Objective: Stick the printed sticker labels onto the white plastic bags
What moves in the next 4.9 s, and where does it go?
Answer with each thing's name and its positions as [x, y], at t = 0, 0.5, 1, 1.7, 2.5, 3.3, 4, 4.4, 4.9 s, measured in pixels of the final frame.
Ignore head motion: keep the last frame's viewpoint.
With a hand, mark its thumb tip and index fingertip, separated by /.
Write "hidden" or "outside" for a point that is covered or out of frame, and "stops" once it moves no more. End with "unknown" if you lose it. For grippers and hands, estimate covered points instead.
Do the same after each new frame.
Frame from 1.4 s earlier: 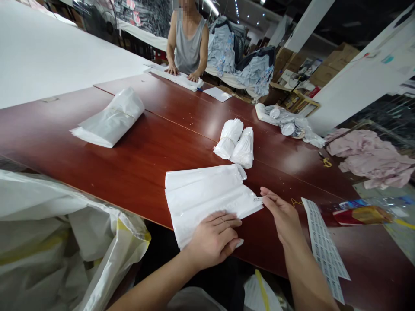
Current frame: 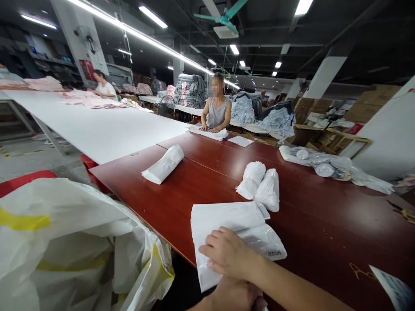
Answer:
strip of sticker labels: [261, 305] [247, 274] [236, 278] [250, 281] [249, 309] outside [240, 274] [240, 277] [236, 296]
left hand: [267, 310]/[266, 302] [250, 250]/[250, 255] [239, 231]/[240, 248] [248, 249]/[247, 256] [260, 280]/[260, 281] [261, 296]/[259, 292] [243, 235]/[241, 243] [244, 234]/[239, 249] [256, 265]/[256, 265]
right hand: [214, 257]/[208, 252] [267, 236]/[265, 225] [252, 254]/[240, 244] [255, 257]/[252, 250] [279, 248]/[283, 246] [229, 245]/[226, 245] [248, 224]/[245, 218] [250, 255]/[245, 251] [279, 232]/[278, 233]

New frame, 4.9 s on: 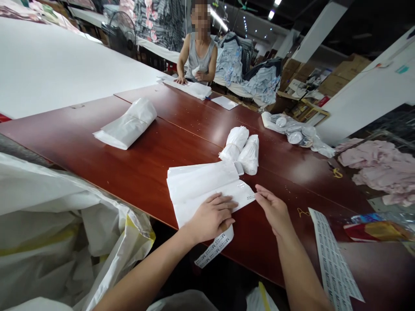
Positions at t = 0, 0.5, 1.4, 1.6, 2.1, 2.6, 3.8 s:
strip of sticker labels: [215, 247] [220, 245] [218, 256] [221, 254] [214, 229] [219, 224] [217, 230]
white plastic bag: [214, 200] [214, 200] [209, 199] [207, 190] hidden hidden hidden
left hand: [235, 222]/[234, 222] [232, 217]/[230, 220] [233, 228]/[235, 222] [238, 234]/[236, 233] [215, 192]/[215, 202] [219, 186]/[215, 196] [228, 203]/[226, 206]
right hand: [257, 193]/[255, 193] [249, 198]/[244, 193] [182, 207]/[186, 209] [176, 206]/[188, 203] [239, 175]/[237, 173] [228, 203]/[218, 198] [249, 197]/[248, 196]

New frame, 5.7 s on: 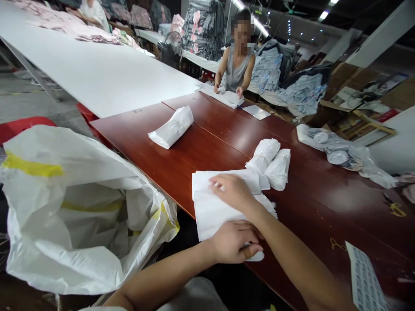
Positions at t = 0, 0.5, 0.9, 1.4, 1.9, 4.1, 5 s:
strip of sticker labels: [255, 256] [242, 224] [243, 225] [239, 244] [241, 238] [243, 220] [241, 210]
small printed sticker label: hidden hidden hidden [282, 214] [272, 213] hidden hidden
left hand: [260, 244]/[259, 243] [248, 211]/[246, 212] [250, 212]/[244, 219] [254, 228]/[257, 229] [252, 219]/[251, 222] [259, 199]/[251, 205] [247, 197]/[241, 200]

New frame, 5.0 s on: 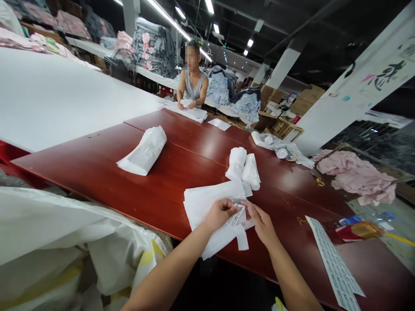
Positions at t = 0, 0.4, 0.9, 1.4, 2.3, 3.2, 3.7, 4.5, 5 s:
strip of sticker labels: [237, 220] [233, 231] [249, 248] [249, 257] [259, 256] [239, 232] [251, 242] [252, 243] [252, 263]
small printed sticker label: hidden hidden [271, 203] [256, 216] hidden hidden hidden hidden hidden
left hand: [241, 208]/[234, 211] [243, 210]/[238, 215] [257, 229]/[255, 233] [258, 239]/[256, 240] [267, 250]/[273, 244] [246, 213]/[242, 223] [251, 223]/[250, 226] [252, 227]/[252, 229] [250, 249]/[247, 246]
right hand: [247, 209]/[241, 204] [241, 215]/[238, 206] [276, 204]/[272, 200] [256, 213]/[257, 209] [211, 208]/[210, 208] [249, 222]/[247, 224] [265, 212]/[262, 213] [259, 215]/[254, 213] [218, 228]/[213, 227]

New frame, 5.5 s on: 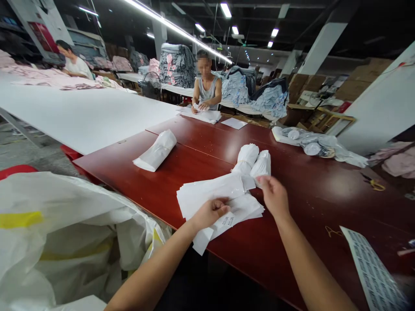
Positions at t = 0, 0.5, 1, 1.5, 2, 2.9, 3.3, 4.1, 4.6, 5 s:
strip of sticker labels: [214, 232] [230, 223] [237, 229] [235, 221] [224, 250] [223, 257] [224, 267] [223, 251] [216, 260] [216, 262]
small printed sticker label: hidden hidden hidden hidden hidden hidden hidden hidden [270, 204] [261, 219]
left hand: [233, 209]/[224, 221] [238, 204]/[236, 213] [234, 204]/[235, 217] [237, 210]/[231, 218] [238, 211]/[234, 218] [246, 228]/[244, 231] [250, 244]/[249, 242] [234, 210]/[228, 222] [245, 233]/[247, 232] [245, 237]/[247, 234]
right hand: [259, 179]/[255, 178] [248, 213]/[241, 204] [244, 217]/[236, 211] [242, 218]/[237, 205] [241, 217]/[238, 211] [253, 211]/[256, 206] [254, 207]/[249, 209] [234, 219]/[232, 213] [273, 201]/[273, 198] [263, 216]/[262, 218]

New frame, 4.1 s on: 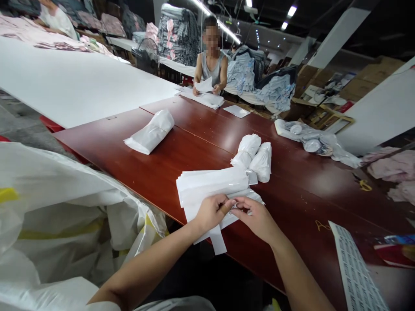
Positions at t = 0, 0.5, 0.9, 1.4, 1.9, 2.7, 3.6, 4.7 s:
strip of sticker labels: [219, 240] [211, 249] [211, 251] [213, 249] [218, 257] [230, 227] [114, 206] hidden
small printed sticker label: hidden [271, 198] [258, 211] [256, 211] hidden hidden hidden hidden
left hand: [235, 201]/[226, 212] [243, 224]/[245, 224] [243, 228]/[244, 226] [241, 221]/[238, 226] [247, 243]/[243, 240] [230, 224]/[227, 229] [103, 194]/[103, 202] outside
right hand: [233, 210]/[231, 204] [275, 195]/[274, 192] [261, 209]/[260, 210] [259, 209]/[255, 205] [256, 207]/[250, 205] [252, 165]/[245, 168] [253, 208]/[250, 201] outside

